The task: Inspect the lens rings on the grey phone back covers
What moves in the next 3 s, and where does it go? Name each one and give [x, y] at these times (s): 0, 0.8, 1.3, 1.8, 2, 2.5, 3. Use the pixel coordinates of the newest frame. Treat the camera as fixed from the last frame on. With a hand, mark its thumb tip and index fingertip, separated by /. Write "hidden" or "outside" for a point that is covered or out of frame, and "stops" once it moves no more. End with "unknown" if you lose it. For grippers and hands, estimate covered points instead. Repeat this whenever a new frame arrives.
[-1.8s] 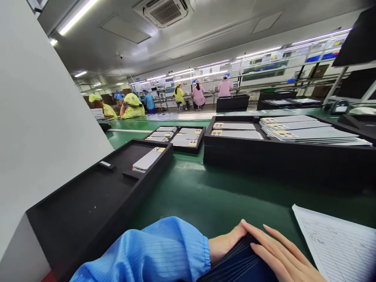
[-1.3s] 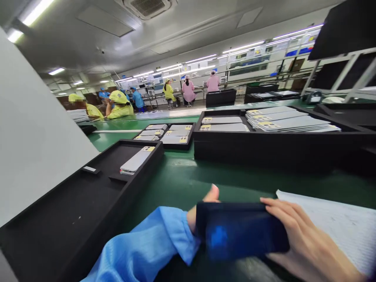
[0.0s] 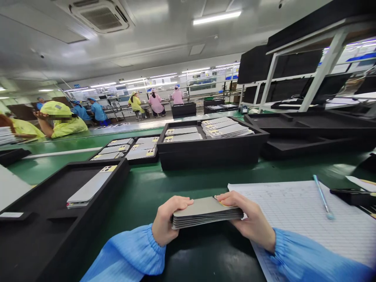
stack of grey phone back covers: [207, 212] [225, 234] [187, 111] [177, 120] [177, 121] stops
left hand: [189, 218]/[188, 208] [201, 220]/[195, 208] [190, 184]/[190, 179] stops
right hand: [226, 210]/[225, 208] [252, 258]/[218, 203] [199, 121]/[198, 115] [186, 120]/[186, 118] [186, 120]/[186, 119] [184, 124]/[183, 123] [186, 124]/[186, 124]

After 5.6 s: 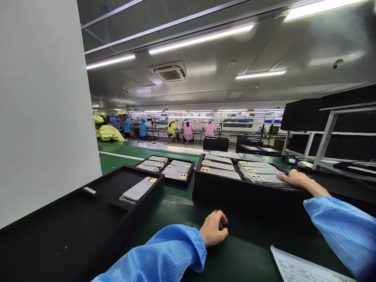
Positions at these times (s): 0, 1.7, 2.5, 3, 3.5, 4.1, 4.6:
right hand: [281, 174]/[284, 173] [283, 175]/[284, 172] [286, 178]/[288, 177] [284, 179]/[286, 179] [287, 177]/[287, 177] [269, 176]/[269, 176] [267, 171]/[267, 169]

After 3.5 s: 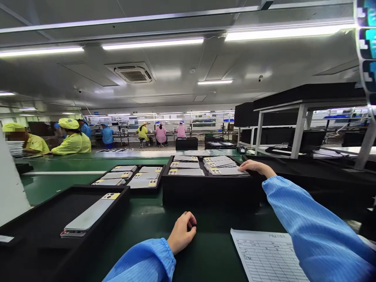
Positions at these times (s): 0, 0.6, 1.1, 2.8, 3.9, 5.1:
stack of grey phone back covers: [229, 172] [225, 171] [225, 170] [208, 216] [190, 220] [182, 247]
left hand: [194, 228]/[195, 226] [194, 229]/[196, 227] [193, 229]/[196, 228] [221, 247]/[202, 196] [192, 205]/[186, 189] unknown
right hand: [238, 166]/[238, 166] [226, 167]/[226, 167] [224, 163]/[224, 161] [192, 212]/[188, 209] [193, 233]/[193, 208] [200, 265]/[184, 222]

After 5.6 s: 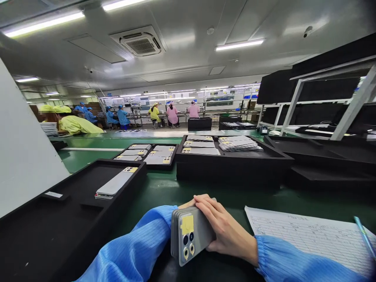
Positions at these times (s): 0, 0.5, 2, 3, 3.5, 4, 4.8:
stack of grey phone back covers: [193, 233] [205, 205] [221, 216] outside [238, 281] [242, 247] [235, 261]
right hand: [209, 240]/[194, 204] [209, 228]/[207, 193] [220, 267]/[210, 212] [236, 232]/[228, 257] [246, 267]/[226, 238] [256, 232]/[241, 200] [245, 229]/[232, 207]

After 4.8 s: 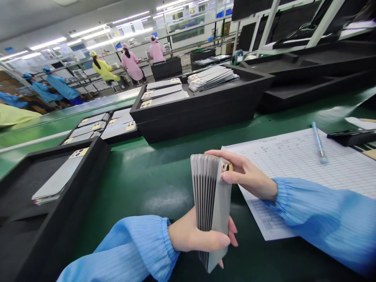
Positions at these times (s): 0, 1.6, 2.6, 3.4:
stack of grey phone back covers: [211, 208] [206, 180] [201, 162] [202, 162]
left hand: [231, 242]/[240, 234] [206, 179]/[209, 172] [202, 189]/[206, 173] [200, 191]/[205, 174]
right hand: [220, 175]/[206, 155] [215, 182]/[202, 172] [212, 177]/[203, 175] [212, 177]/[204, 175]

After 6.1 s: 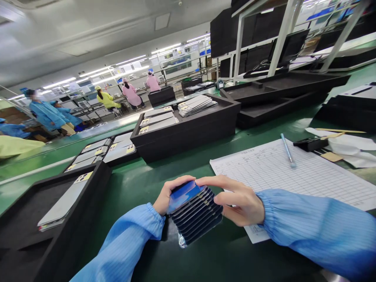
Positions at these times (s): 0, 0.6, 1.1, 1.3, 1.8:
stack of grey phone back covers: [194, 211] [196, 210] [196, 205] [199, 201] [201, 198]
right hand: [215, 204]/[218, 209] [214, 204]/[218, 204] [214, 199]/[217, 197] [216, 196]/[218, 190] [216, 194]/[218, 189]

